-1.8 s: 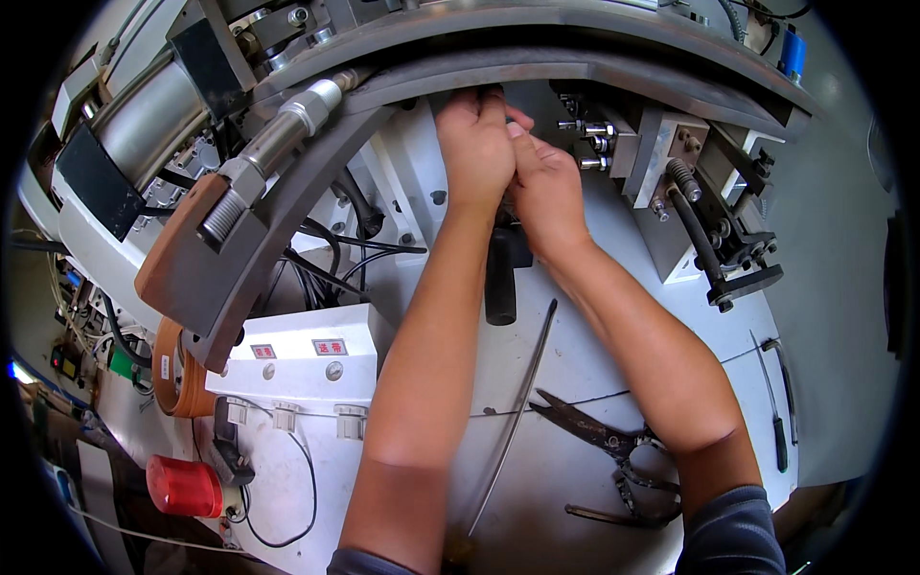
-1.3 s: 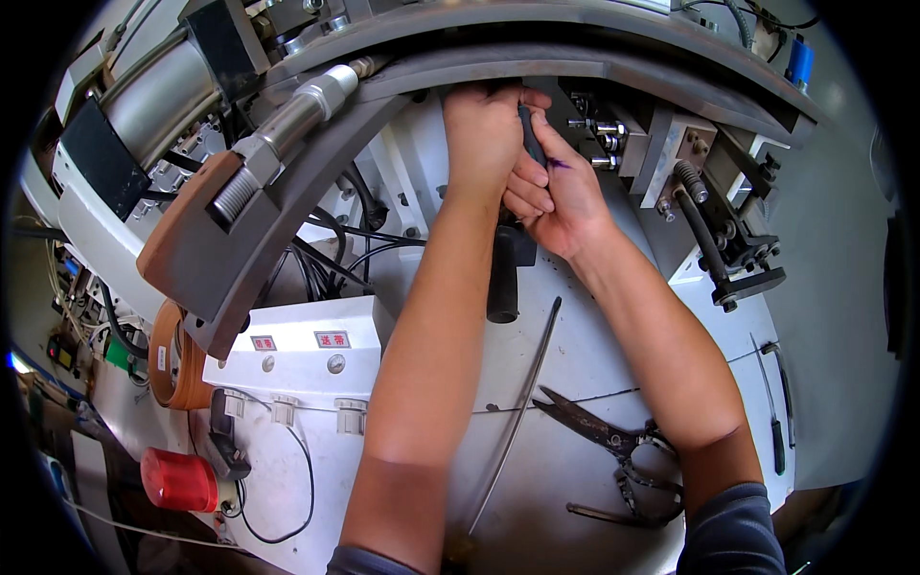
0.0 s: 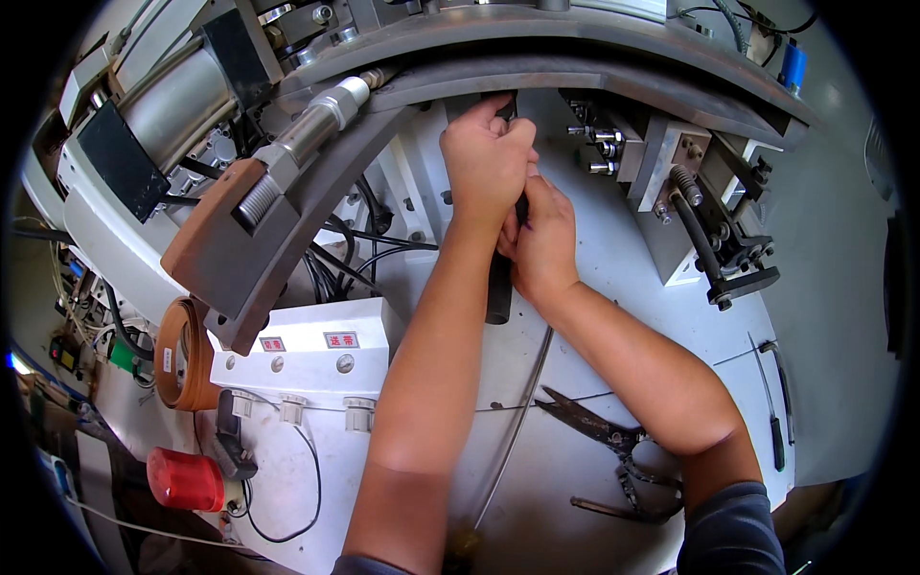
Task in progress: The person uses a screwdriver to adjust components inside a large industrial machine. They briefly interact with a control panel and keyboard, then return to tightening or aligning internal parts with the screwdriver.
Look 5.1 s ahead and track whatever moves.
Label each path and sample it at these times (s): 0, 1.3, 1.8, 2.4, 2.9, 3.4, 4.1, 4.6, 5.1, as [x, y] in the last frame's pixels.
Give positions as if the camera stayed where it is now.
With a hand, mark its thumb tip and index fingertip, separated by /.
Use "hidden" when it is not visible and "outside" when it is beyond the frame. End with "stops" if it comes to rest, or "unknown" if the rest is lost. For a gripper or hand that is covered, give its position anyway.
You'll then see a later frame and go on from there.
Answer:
thin screwdriver with dark green handle: [520, 198] [522, 167] [524, 150] [521, 161] [523, 146] hidden hidden hidden [528, 157]
left hand: [522, 124]/[519, 101] [507, 93]/[511, 99] [512, 94]/[521, 108] [507, 105]/[517, 95] [510, 100]/[519, 105] [508, 89]/[518, 109] [515, 86]/[523, 113] [521, 90]/[527, 121] [518, 95]/[527, 111]
right hand: [531, 164]/[507, 191] [523, 131]/[511, 169] [513, 159]/[506, 161] [510, 175]/[501, 173] [515, 160]/[514, 141] [514, 150]/[494, 145] [517, 158]/[504, 142] [516, 168]/[511, 143] [530, 189]/[525, 169]

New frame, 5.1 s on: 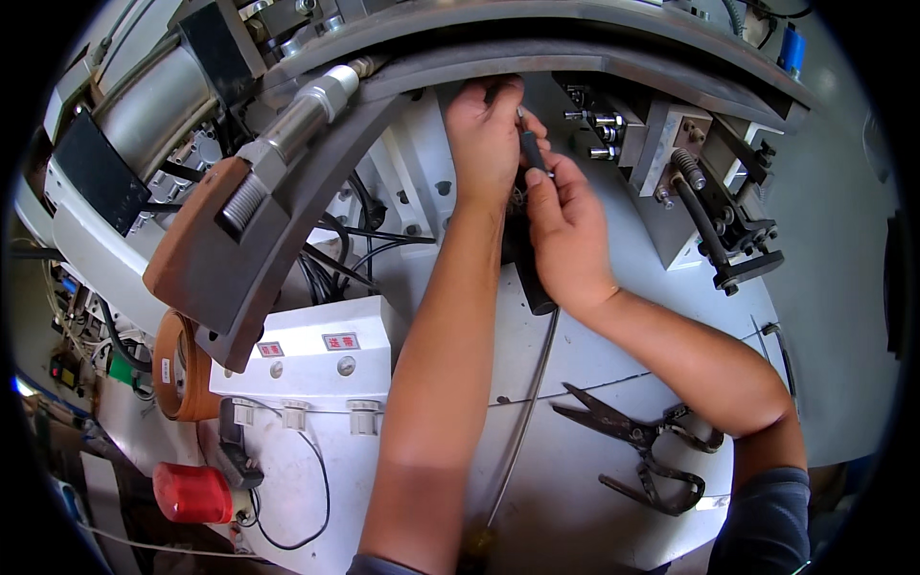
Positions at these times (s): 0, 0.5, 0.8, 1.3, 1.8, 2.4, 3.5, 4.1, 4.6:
thin screwdriver with dark green handle: [528, 144] [564, 161] [587, 190] [595, 251] [612, 237] [612, 229] [616, 233] [613, 230] [592, 213]
small wad of white scrap: hidden hidden hidden hidden [531, 117] [541, 108] [542, 126] [507, 165] hidden
left hand: [515, 81]/[525, 97] [550, 110]/[553, 126] [570, 149]/[564, 170] [490, 93]/[497, 102] [528, 95]/[529, 103] [529, 81]/[543, 91] [549, 112]/[543, 119] [524, 148]/[522, 146] [489, 116]/[497, 114]
right hand: [531, 176]/[524, 156] [575, 200]/[560, 183] [596, 231]/[581, 221] [608, 289]/[605, 256] [613, 273]/[614, 244] [621, 263]/[613, 250] [623, 261]/[614, 251] [622, 242]/[609, 245] [604, 226]/[582, 224]

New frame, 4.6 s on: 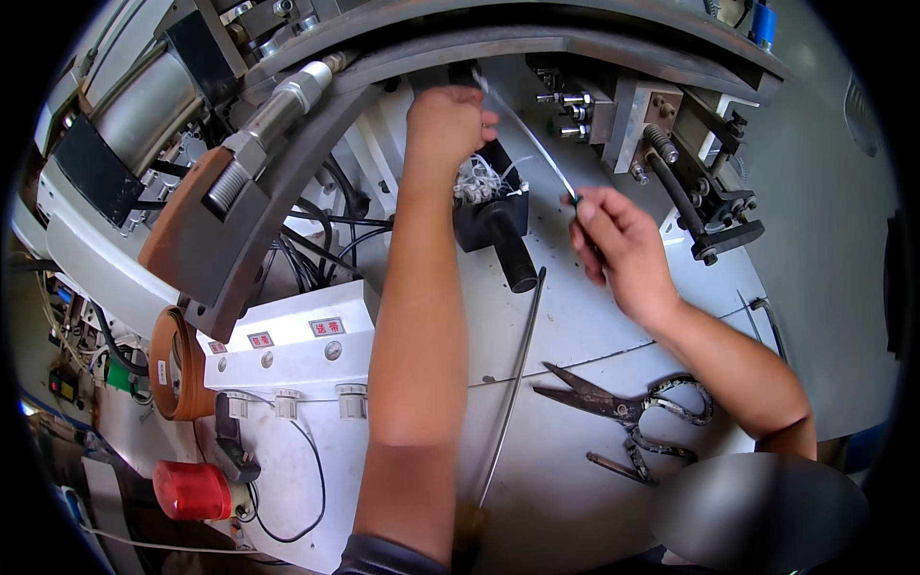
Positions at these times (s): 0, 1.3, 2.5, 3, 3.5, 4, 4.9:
thin screwdriver with dark green handle: [569, 191] [524, 128] [499, 109] [505, 111] [501, 127] [503, 104] hidden
left hand: [466, 103]/[475, 101] [510, 78]/[511, 71] [490, 59]/[509, 77] [491, 62]/[503, 79] [470, 69]/[483, 80] [490, 68]/[501, 79] [492, 76]/[495, 78]
right hand: [581, 204]/[560, 203] [524, 96]/[510, 119] [506, 89]/[499, 119] [510, 92]/[503, 124] [503, 107]/[507, 145] [502, 104]/[497, 129] [496, 98]/[487, 117]

